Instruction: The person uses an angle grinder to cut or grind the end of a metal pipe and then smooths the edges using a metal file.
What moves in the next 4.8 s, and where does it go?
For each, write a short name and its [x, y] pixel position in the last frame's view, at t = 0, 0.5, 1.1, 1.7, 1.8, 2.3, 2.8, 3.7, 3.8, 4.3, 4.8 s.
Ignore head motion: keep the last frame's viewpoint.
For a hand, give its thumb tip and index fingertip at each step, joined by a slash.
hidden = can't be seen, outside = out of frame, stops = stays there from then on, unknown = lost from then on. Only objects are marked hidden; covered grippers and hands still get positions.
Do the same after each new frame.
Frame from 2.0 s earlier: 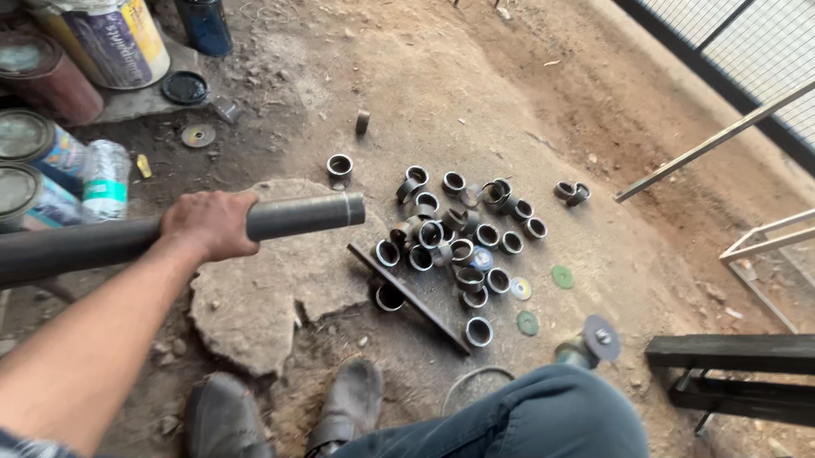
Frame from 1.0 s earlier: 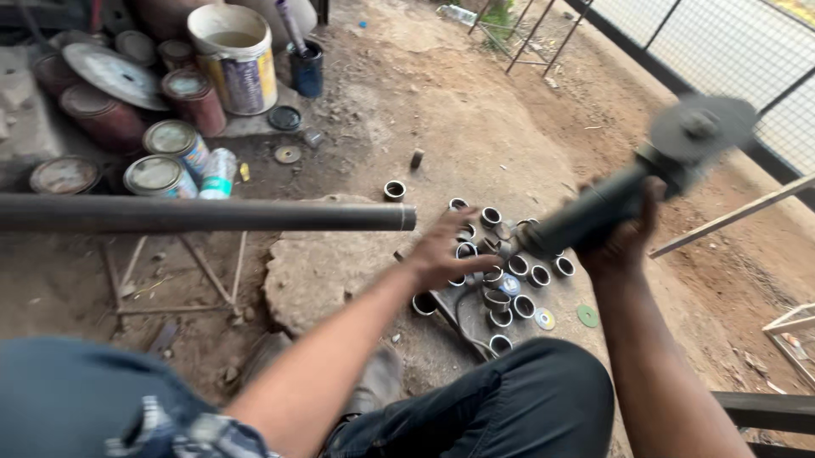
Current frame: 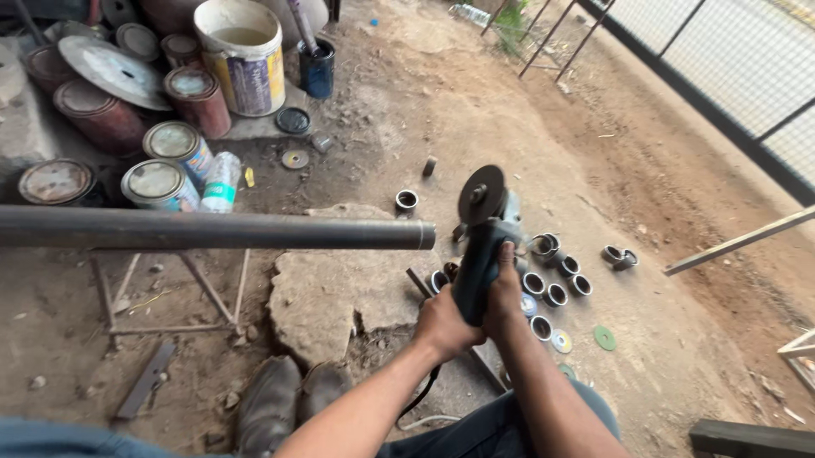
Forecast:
angle grinder: [481, 248] [464, 258] [458, 276] stops
left hand: [485, 330]/[460, 296] [462, 340]/[447, 306] [400, 333]/[416, 300] [310, 221]/[324, 208] [306, 224]/[319, 216] stops
right hand: [514, 244]/[477, 250] [442, 269]/[453, 267] [441, 281]/[453, 274] [438, 284]/[452, 281] [438, 284]/[452, 282] [439, 283]/[450, 280] [439, 282]/[451, 280] [437, 283]/[450, 281] [438, 284]/[451, 281] [447, 276]/[457, 276] [440, 281]/[450, 277]

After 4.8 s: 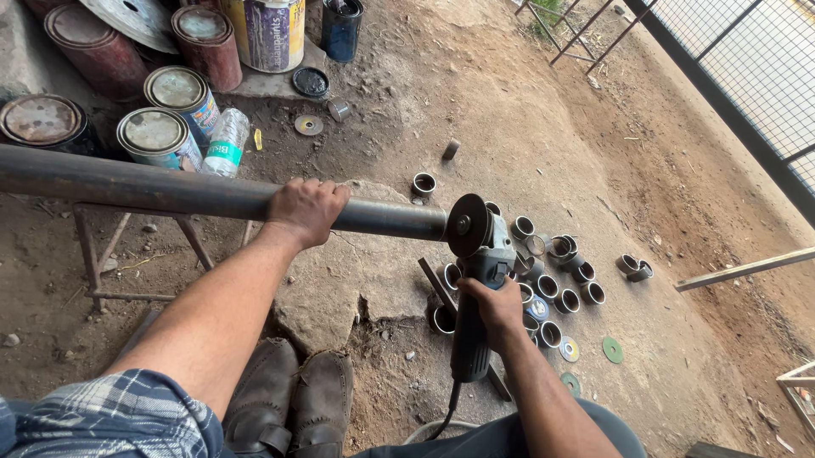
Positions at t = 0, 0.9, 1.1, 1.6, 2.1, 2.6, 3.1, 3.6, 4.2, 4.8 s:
long steel pipe: [227, 197] [220, 195] [216, 195] stops
left hand: [324, 204]/[333, 196] [324, 206]/[334, 194] [323, 206]/[334, 195] [318, 211]/[331, 197] [318, 212]/[334, 197] [320, 208]/[333, 197] [319, 223]/[336, 205] stops

